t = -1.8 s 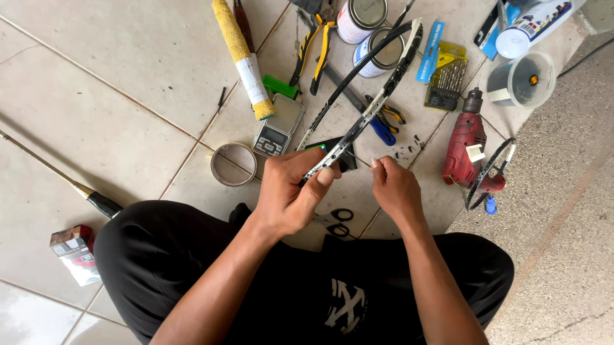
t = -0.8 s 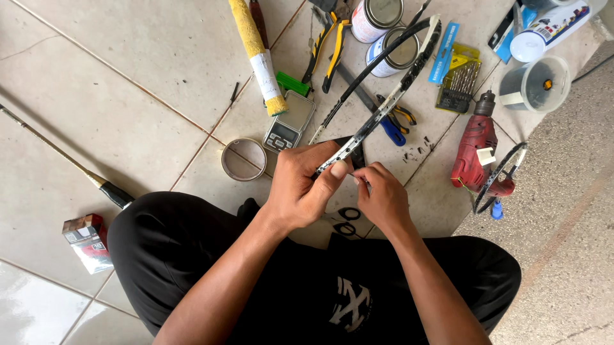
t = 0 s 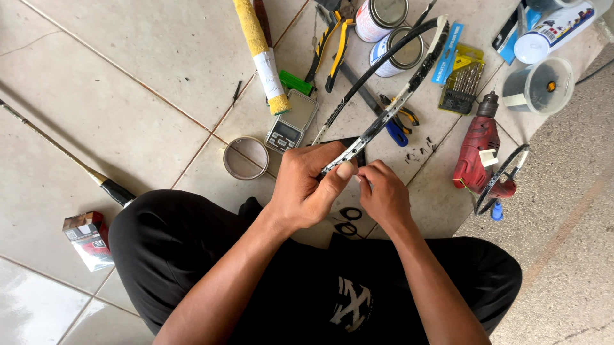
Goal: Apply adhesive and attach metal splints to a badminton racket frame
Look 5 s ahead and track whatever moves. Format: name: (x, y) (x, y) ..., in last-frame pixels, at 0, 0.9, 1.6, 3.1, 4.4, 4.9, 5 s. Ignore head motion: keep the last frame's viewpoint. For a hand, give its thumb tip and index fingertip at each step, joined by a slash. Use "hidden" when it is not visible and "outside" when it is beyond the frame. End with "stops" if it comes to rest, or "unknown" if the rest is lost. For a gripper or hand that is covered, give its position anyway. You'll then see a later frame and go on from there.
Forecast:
black and white badminton racket with orange grip: (406, 91) (423, 94) (454, 89) stops
thin metal needle file: (363, 178) (400, 174) (433, 179) (428, 182) (430, 175) stops
left hand: (353, 159)/(347, 178) (362, 169)/(353, 187) (374, 185)/(351, 193) stops
right hand: (359, 179)/(359, 175) (401, 177)/(396, 173) (444, 188)/(442, 184) (442, 189)/(433, 182) stops

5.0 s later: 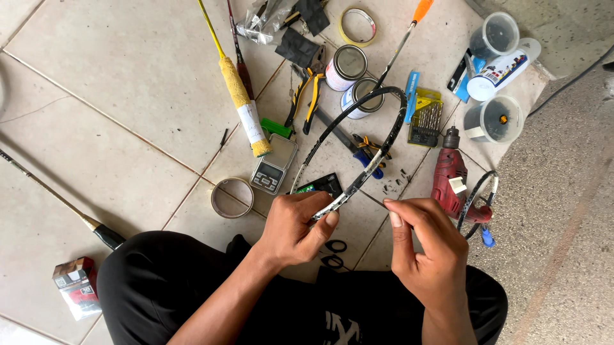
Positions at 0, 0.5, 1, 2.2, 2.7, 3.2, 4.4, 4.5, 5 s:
black and white badminton racket with orange grip: (396, 129) (396, 129) (396, 129) (396, 129) (396, 130) (389, 128) (398, 138) (406, 137) (390, 164)
thin metal needle file: (382, 203) (378, 207) (382, 203) (380, 204) (377, 206) (388, 210) (435, 202) (440, 188) (430, 154)
curved white taped splint: hidden hidden hidden hidden hidden hidden (434, 184) (436, 170) (406, 131)
left hand: (335, 213)/(317, 223) (335, 213)/(316, 223) (335, 214)/(319, 223) (335, 214)/(318, 223) (335, 213)/(316, 223) (330, 209)/(316, 218) (341, 214)/(333, 228) (347, 219)/(334, 232) (350, 219)/(333, 235)
right hand: (397, 212)/(388, 204) (392, 215)/(382, 207) (397, 211)/(388, 203) (392, 213)/(385, 205) (387, 214)/(382, 207) (397, 220)/(394, 212) (441, 184)/(440, 198) (442, 171)/(443, 186) (412, 138)/(414, 144)

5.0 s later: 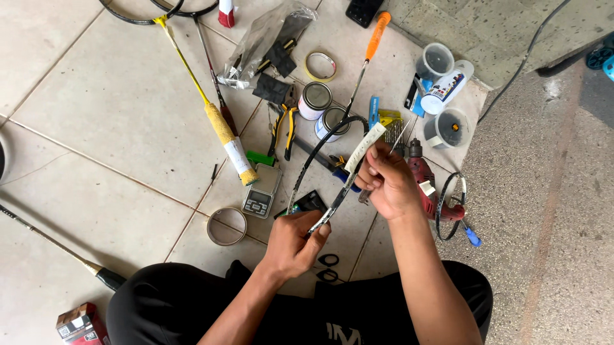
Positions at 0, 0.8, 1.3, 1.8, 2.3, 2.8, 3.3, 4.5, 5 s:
black and white badminton racket with orange grip: (353, 172) (353, 174) (353, 176) (354, 175) (362, 181) (364, 184) (360, 183) (369, 184) (370, 185)
thin metal needle file: (386, 161) (389, 165) (395, 159) (387, 158) (378, 154) (377, 158) (371, 163) (364, 162) (372, 170)
curved white taped splint: (364, 146) (365, 147) (363, 149) (362, 151) (371, 159) (374, 156) (368, 156) (374, 162) (377, 163)
left hand: (327, 221)/(316, 239) (327, 223)/(314, 240) (326, 222)/(314, 241) (325, 221)/(313, 241) (332, 224)/(321, 244) (335, 227)/(324, 246) (338, 230)/(348, 247) (347, 239)/(340, 256) (349, 241)/(345, 260)
right hand: (370, 150)/(372, 155) (371, 146)/(370, 149) (365, 146)/(384, 125) (365, 154)/(358, 145) (371, 162)/(364, 155) (363, 163)/(379, 107) (395, 145)/(381, 121) (395, 126)/(372, 153) (393, 126)/(374, 148)

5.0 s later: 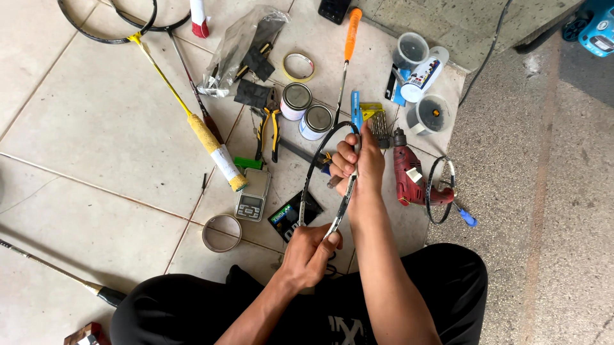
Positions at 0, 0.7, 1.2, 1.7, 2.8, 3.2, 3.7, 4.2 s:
black and white badminton racket with orange grip: (352, 177) (341, 179) (345, 160) (321, 166) (327, 123) (345, 126) (351, 127) (351, 127)
thin metal needle file: (353, 163) (379, 164) (384, 174) (336, 212) (385, 179) (391, 202) (368, 203) (370, 200)
curved white taped splint: (357, 155) (349, 151) (354, 134) (331, 140) (274, 145) (286, 144) (295, 148) (296, 148)
left hand: (335, 234)/(335, 252) (327, 227)/(330, 242) (327, 219)/(325, 225) (294, 218)/(295, 222) (282, 218)/(295, 207) (300, 227)/(311, 220) (311, 232)/(323, 226) (313, 232)/(325, 227)
right hand: (368, 118)/(353, 141) (373, 142)/(359, 161) (384, 181)/(386, 179) (339, 216)/(335, 210) (385, 185)/(387, 179) (384, 199)/(386, 194) (366, 199)/(369, 194) (367, 198)/(369, 193)

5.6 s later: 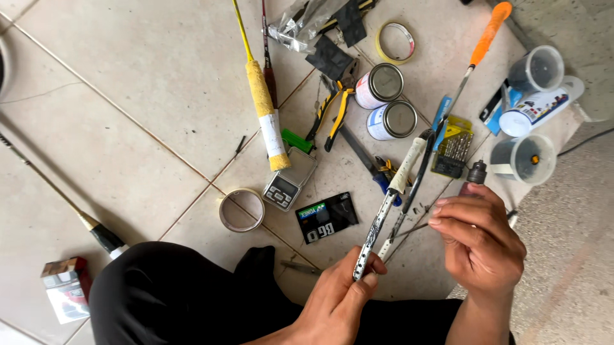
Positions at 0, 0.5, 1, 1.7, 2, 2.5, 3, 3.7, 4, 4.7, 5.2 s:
black and white badminton racket with orange grip: (425, 158) (425, 159) (425, 143) (430, 142) (431, 143) (430, 143) (429, 143) (430, 143) (431, 143) (418, 133) (403, 117)
thin metal needle file: (427, 225) (445, 240) (468, 235) (402, 213) (390, 213) (386, 212) (385, 211) (391, 211) (388, 214) (468, 214) (357, 242)
curved white taped splint: (408, 165) (418, 171) (351, 158) (363, 163) (368, 165) (372, 165) (371, 163) (371, 163) (372, 163) (367, 140) (344, 93)
left hand: (370, 277)/(380, 275) (375, 277)/(383, 279) (354, 278)/(378, 275) (364, 288)/(387, 283) (367, 289)/(388, 283) (368, 286)/(389, 285) (367, 284)/(389, 283) (367, 287)/(388, 284) (368, 285)/(389, 283) (343, 250)/(363, 253) (300, 199)/(317, 191)
right hand: (439, 218)/(433, 226) (463, 226)/(459, 235) (486, 216)/(482, 228) (420, 206)/(408, 214) (412, 205)/(393, 213) (411, 202)/(390, 211) (407, 204)/(388, 210) (417, 201)/(397, 211) (412, 204)/(392, 212) (468, 214)/(471, 211) (355, 243)/(349, 236)

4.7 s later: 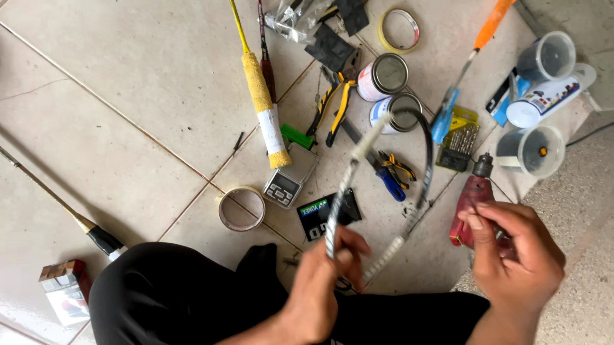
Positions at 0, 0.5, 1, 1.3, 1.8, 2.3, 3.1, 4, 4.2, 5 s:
black and white badminton racket with orange grip: (425, 129) (409, 112) (401, 114) (401, 115) (403, 121) (441, 131) stops
thin metal needle file: (477, 213) (359, 240) (352, 238) (351, 238) (352, 245) (435, 226) (396, 213) (397, 215) (397, 213) (398, 221)
curved white taped splint: (370, 137) (346, 88) (346, 86) (348, 87) (351, 92) (389, 129) (391, 133) (393, 134) stops
left hand: (347, 254)/(368, 255) (300, 202)/(318, 192) (302, 201)/(321, 191) (303, 203)/(322, 193) (305, 207)/(324, 197) (352, 252)/(369, 245) (361, 259)/(378, 254) stops
right hand: (476, 213)/(480, 210) (358, 241)/(352, 233) (351, 240)/(344, 234) (350, 238)/(343, 232) (351, 246)/(345, 242) (444, 234)/(450, 231) (408, 214)/(404, 213) (407, 216)/(403, 217) (406, 215)/(403, 215) (405, 221)/(404, 223)

